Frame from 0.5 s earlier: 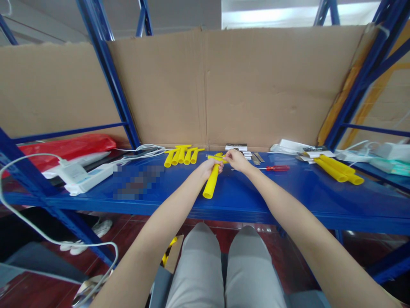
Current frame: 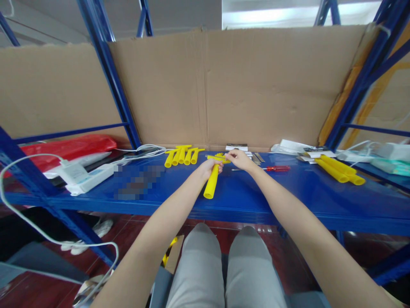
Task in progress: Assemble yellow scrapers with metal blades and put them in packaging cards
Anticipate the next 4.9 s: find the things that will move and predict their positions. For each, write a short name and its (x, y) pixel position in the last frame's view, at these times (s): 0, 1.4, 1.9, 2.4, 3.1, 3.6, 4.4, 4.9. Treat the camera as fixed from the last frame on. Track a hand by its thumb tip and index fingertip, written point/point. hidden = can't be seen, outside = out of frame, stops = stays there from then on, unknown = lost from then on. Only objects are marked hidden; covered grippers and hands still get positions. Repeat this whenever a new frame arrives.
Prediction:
red-handled screwdriver: (269, 169) hidden hidden (270, 162) (266, 160) stops

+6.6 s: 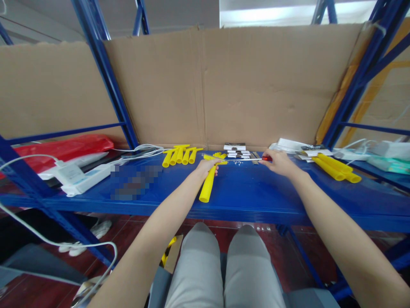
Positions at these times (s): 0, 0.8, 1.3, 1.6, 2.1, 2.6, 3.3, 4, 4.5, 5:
yellow T-shaped scraper: (209, 180) (210, 180) (210, 179) (210, 179) (209, 178) (205, 175) (202, 176) (201, 166) (196, 152) (194, 153)
red-handled screwdriver: (264, 158) (263, 158) (263, 155) (262, 154) (259, 154) (256, 156) (252, 161) (252, 158) (249, 149) (246, 155)
left hand: (222, 161)/(220, 163) (221, 160)/(220, 161) (220, 160)/(220, 161) (220, 160)/(219, 161) (219, 159)/(218, 160) (211, 160)/(212, 162) (208, 163)/(210, 162) (209, 150)/(209, 150) (202, 139)/(203, 134) (202, 139)/(203, 135)
right hand: (259, 160)/(262, 159) (260, 159)/(262, 159) (260, 156)/(262, 156) (260, 155)/(261, 156) (257, 154)/(259, 155) (252, 158)/(256, 157) (251, 163)/(251, 162) (252, 159)/(252, 158) (248, 151)/(249, 151) (244, 158)/(246, 154)

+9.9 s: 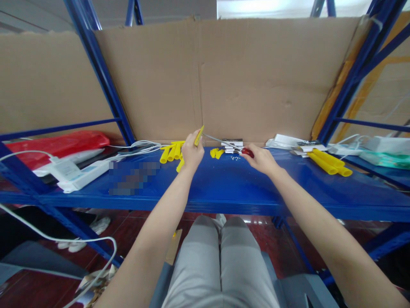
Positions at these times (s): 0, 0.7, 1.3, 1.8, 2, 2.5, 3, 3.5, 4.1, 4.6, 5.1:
yellow T-shaped scraper: (191, 149) (191, 149) (191, 149) (191, 149) (191, 149) (190, 149) (191, 149) (191, 151) (195, 161) (198, 165) (202, 166)
red-handled screwdriver: (243, 151) (243, 151) (243, 151) (244, 150) (245, 149) (245, 149) (244, 149) (245, 149) (244, 158) stops
left hand: (201, 136)/(201, 130) (200, 135)/(201, 130) (201, 136)/(201, 130) (200, 136)/(201, 129) (201, 136)/(202, 130) (201, 136)/(202, 130) (201, 136)/(202, 130) (200, 139)/(202, 130) (209, 156)/(215, 148) (217, 164)/(218, 157) (214, 167)/(220, 155)
right hand: (241, 153)/(242, 150) (242, 154)/(243, 150) (241, 154)/(242, 152) (241, 152)/(241, 151) (245, 151)/(245, 148) (244, 151)/(243, 149) (242, 151)/(243, 149) (243, 150)/(243, 149) (244, 160)/(244, 160) stops

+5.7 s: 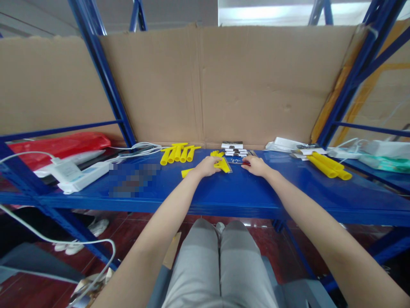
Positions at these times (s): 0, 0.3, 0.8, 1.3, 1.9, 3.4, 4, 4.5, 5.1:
left hand: (219, 169)/(222, 160) (219, 169)/(223, 161) (220, 170)/(224, 161) (220, 170)/(223, 161) (220, 170)/(223, 161) (221, 168)/(226, 163) (222, 169)/(227, 161) (222, 169)/(228, 160) (221, 170)/(230, 157)
right hand: (242, 164)/(241, 163) (239, 159)/(237, 161) (237, 161)/(236, 162) (236, 162)/(235, 162) (236, 163)/(237, 164) (220, 166)/(226, 164) (221, 169)/(227, 162) (223, 164)/(225, 157) (223, 161)/(224, 153)

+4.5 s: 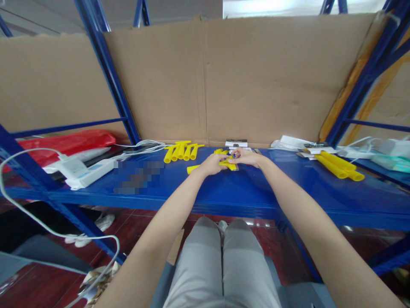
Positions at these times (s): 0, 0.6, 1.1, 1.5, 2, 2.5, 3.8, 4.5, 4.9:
yellow T-shaped scraper: (212, 167) (215, 166) (219, 165) (221, 159) (217, 163) (219, 168) (220, 170) stops
left hand: (226, 167)/(232, 159) (225, 169)/(234, 155) (225, 168)/(236, 160) (226, 159)/(236, 151) (226, 154)/(221, 142) (229, 160)/(226, 149) (231, 162)/(227, 151) (230, 164)/(229, 154) (229, 164)/(228, 154)
right hand: (227, 163)/(229, 155) (227, 160)/(228, 152) (231, 157)/(231, 150) (243, 147)/(242, 145) (255, 153)/(251, 154) (254, 157)/(249, 154) (253, 160)/(250, 161) (240, 153)/(241, 156) (235, 154)/(236, 157)

